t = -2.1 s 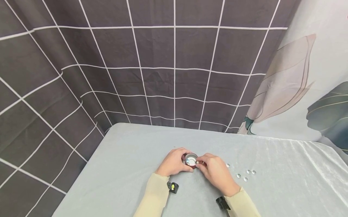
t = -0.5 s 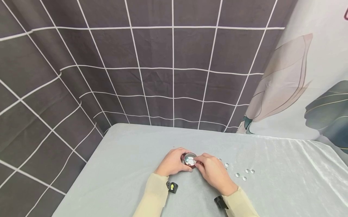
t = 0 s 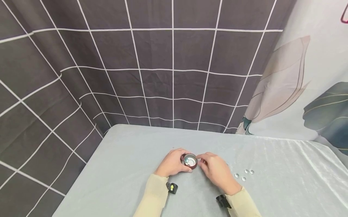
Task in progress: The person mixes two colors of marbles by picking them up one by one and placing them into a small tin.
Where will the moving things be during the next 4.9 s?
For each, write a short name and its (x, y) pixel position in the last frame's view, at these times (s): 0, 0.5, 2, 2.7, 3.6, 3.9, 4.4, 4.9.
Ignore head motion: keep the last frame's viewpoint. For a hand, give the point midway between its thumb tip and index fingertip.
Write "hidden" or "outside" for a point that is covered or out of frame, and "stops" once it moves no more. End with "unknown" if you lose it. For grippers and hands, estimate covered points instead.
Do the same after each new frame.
right hand: (200, 161) (212, 160) (217, 167) stops

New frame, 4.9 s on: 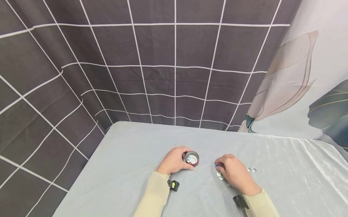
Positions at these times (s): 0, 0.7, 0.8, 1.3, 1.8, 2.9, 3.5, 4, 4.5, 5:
blue glass marble: (217, 165) (216, 165) (216, 165) (216, 164) (215, 163) (211, 160) (207, 157) (202, 158) (198, 159) (195, 159)
right hand: (219, 167) (219, 166) (219, 166) (219, 166) (218, 165) (214, 161) (209, 159) (203, 160) (200, 161) (198, 161)

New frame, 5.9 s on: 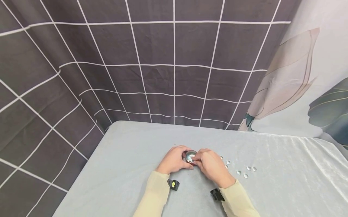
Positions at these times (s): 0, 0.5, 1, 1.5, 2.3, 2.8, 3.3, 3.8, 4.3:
right hand: (196, 162) (195, 162) (195, 162) (196, 161) (199, 161) (201, 162) (202, 162) (206, 163) (211, 165)

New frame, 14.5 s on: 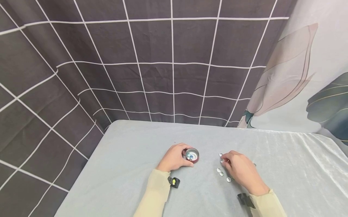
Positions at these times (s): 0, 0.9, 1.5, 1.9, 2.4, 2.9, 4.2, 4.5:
clear glass marble: (222, 161) (217, 160) (214, 159) (212, 159) (209, 158) (207, 158) (199, 155) (197, 155)
right hand: (225, 162) (221, 160) (218, 159) (215, 158) (213, 158) (211, 158) (202, 156) (200, 157)

